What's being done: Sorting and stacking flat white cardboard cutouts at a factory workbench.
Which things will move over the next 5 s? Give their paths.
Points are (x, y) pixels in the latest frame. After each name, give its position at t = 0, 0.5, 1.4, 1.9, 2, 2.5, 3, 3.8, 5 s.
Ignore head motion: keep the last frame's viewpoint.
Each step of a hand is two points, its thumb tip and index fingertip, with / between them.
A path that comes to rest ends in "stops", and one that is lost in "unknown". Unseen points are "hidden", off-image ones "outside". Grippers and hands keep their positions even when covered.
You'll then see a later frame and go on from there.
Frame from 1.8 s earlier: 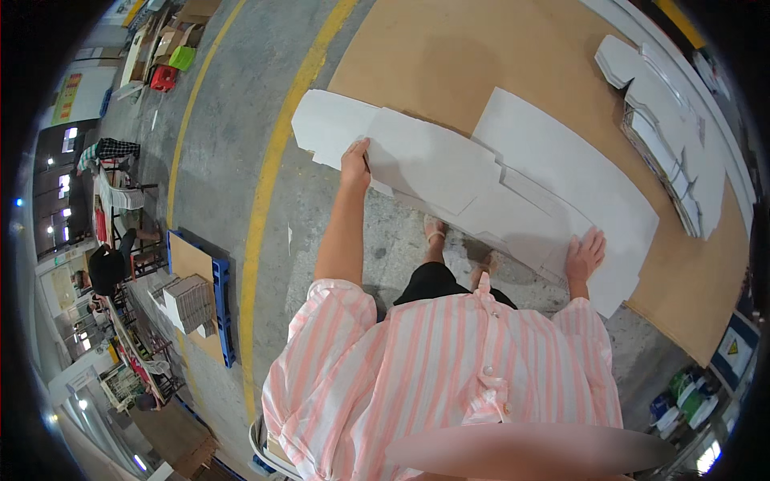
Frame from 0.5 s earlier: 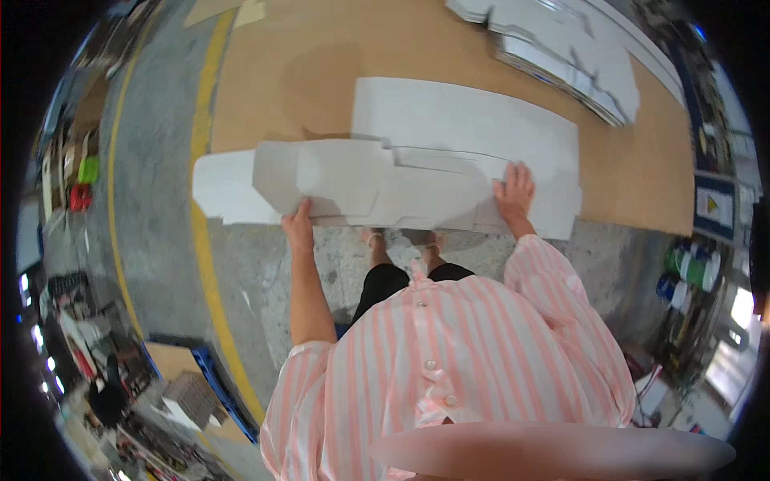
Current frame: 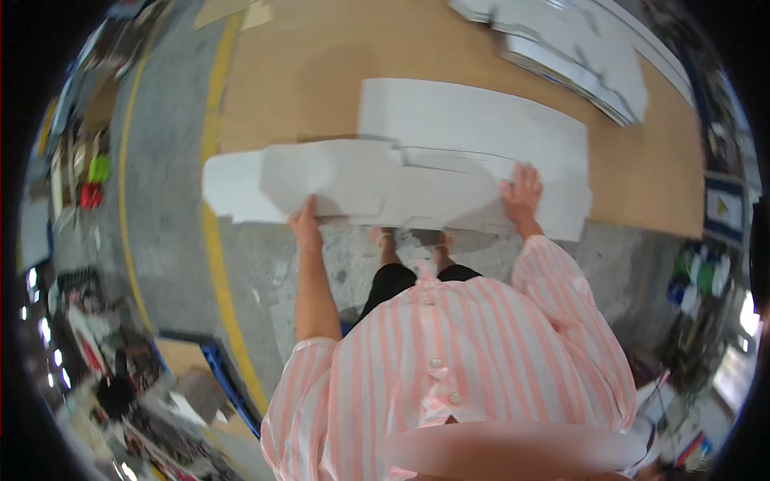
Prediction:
small white cardboard cutout: (375, 183) (400, 180) (387, 188) (394, 185) (391, 185) (396, 185) (395, 184) (398, 184) (405, 183)
left hand: (312, 200)/(313, 200) (321, 201)/(324, 194) (350, 196)/(351, 193) (358, 197)/(359, 202) (349, 195)/(353, 199) (349, 194)/(355, 199) (352, 195)/(352, 197) (325, 193)/(330, 187) (308, 178)/(313, 176)

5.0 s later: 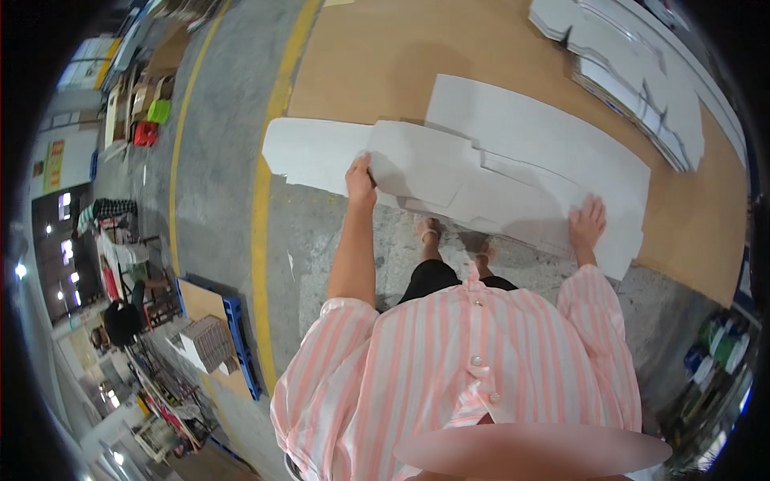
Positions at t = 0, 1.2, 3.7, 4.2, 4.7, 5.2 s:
left hand: (367, 156)/(372, 156) (429, 193)/(433, 191) (399, 164)/(398, 162) (401, 160)/(404, 161) stops

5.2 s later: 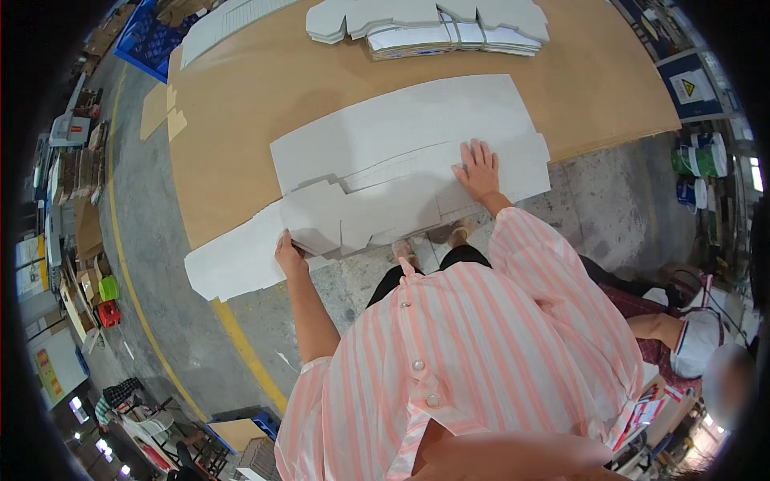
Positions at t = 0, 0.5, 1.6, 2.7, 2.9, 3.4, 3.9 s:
large white cardboard cutout sheets: (383, 174) (383, 174) (406, 169) (381, 177) (372, 178) (369, 191) (353, 193)
left hand: (285, 232)/(291, 231) (316, 237)/(318, 225) (406, 79)/(410, 75) (354, 100)/(358, 100) (322, 106)/(326, 107) (299, 170)/(306, 169) (290, 188)/(298, 185)

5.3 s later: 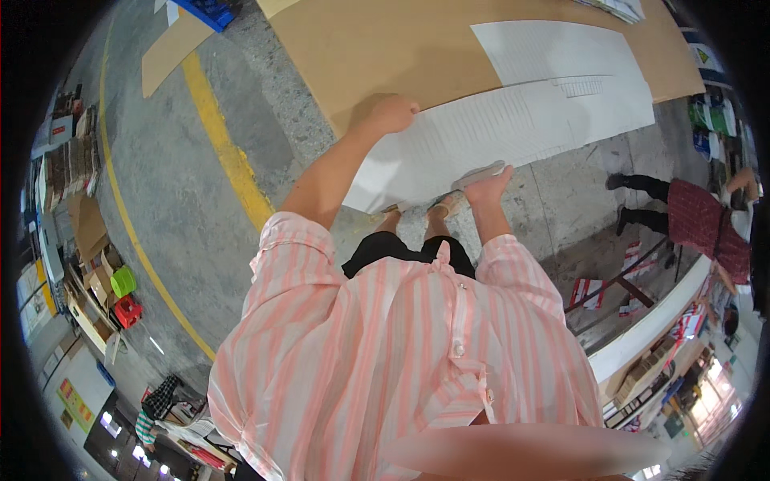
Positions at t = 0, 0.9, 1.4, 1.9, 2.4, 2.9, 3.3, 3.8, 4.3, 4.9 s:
left hand: (407, 113)/(414, 114) (376, 129)/(383, 127) (337, 136)/(341, 127) (408, 120)/(413, 116) (407, 114)/(409, 117) (411, 121)/(410, 120) (412, 126)/(411, 120) (414, 124)/(409, 118) (400, 118)/(402, 117) (408, 122)/(405, 121)
right hand: (510, 169)/(487, 167) (426, 214)/(430, 213) (430, 225)/(429, 220) (452, 197)/(452, 191) (478, 175)/(482, 161) (479, 168)/(490, 145) stops

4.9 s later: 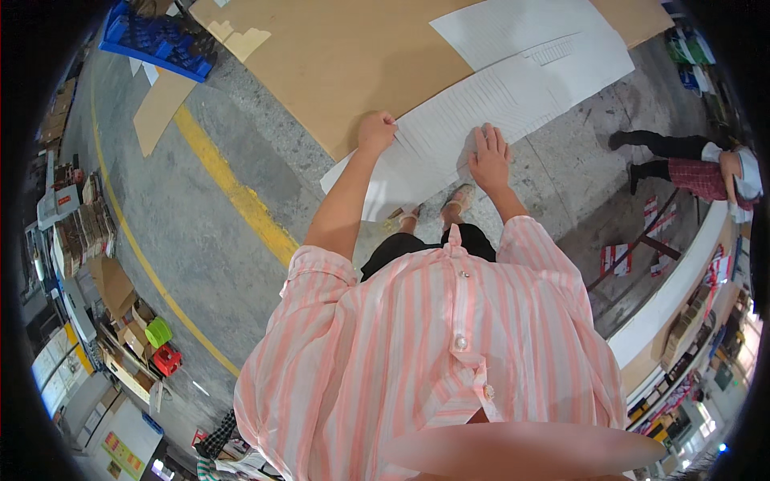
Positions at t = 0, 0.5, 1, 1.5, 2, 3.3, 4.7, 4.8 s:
left hand: (396, 127)/(393, 127) (397, 118)/(397, 116) (425, 104)/(426, 105) (425, 106)/(423, 104) (381, 116)/(382, 117) (389, 132)/(386, 129) (353, 147)/(359, 142) (346, 150)/(349, 143)
right hand: (474, 155)/(479, 129) (477, 158)/(483, 133) (471, 161)/(478, 135) (469, 162)/(476, 136) (476, 161)/(481, 134) (467, 166)/(474, 139) (430, 218)/(430, 210) (433, 221)/(434, 215)

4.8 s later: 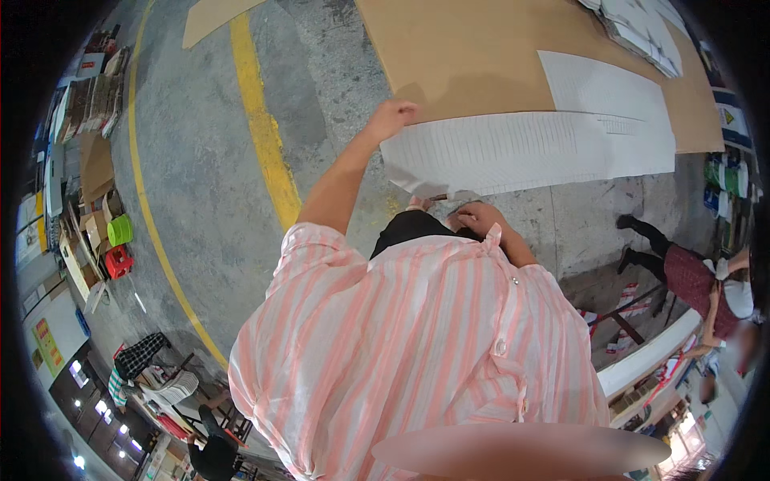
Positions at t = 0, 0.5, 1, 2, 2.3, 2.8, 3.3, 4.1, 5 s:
large white cardboard cutout sheets: (559, 136) (559, 136) (559, 136) (559, 136) (559, 136) (551, 122) (529, 122) (487, 124) (486, 126)
left hand: (412, 117)/(417, 113) (377, 141)/(386, 144) (432, 130)/(430, 114) (505, 190)/(503, 193) (504, 176)/(507, 175) (517, 173)/(513, 170) (481, 179)/(476, 178) (380, 198)/(379, 196) (436, 190)/(432, 189)
right hand: (461, 219)/(462, 214) (479, 226)/(480, 220) (516, 218)/(516, 217) (591, 192)/(587, 193) (636, 172)/(627, 170) (638, 156)/(634, 153) (624, 154)/(621, 153) (585, 157)/(580, 157) (585, 156)/(579, 155)

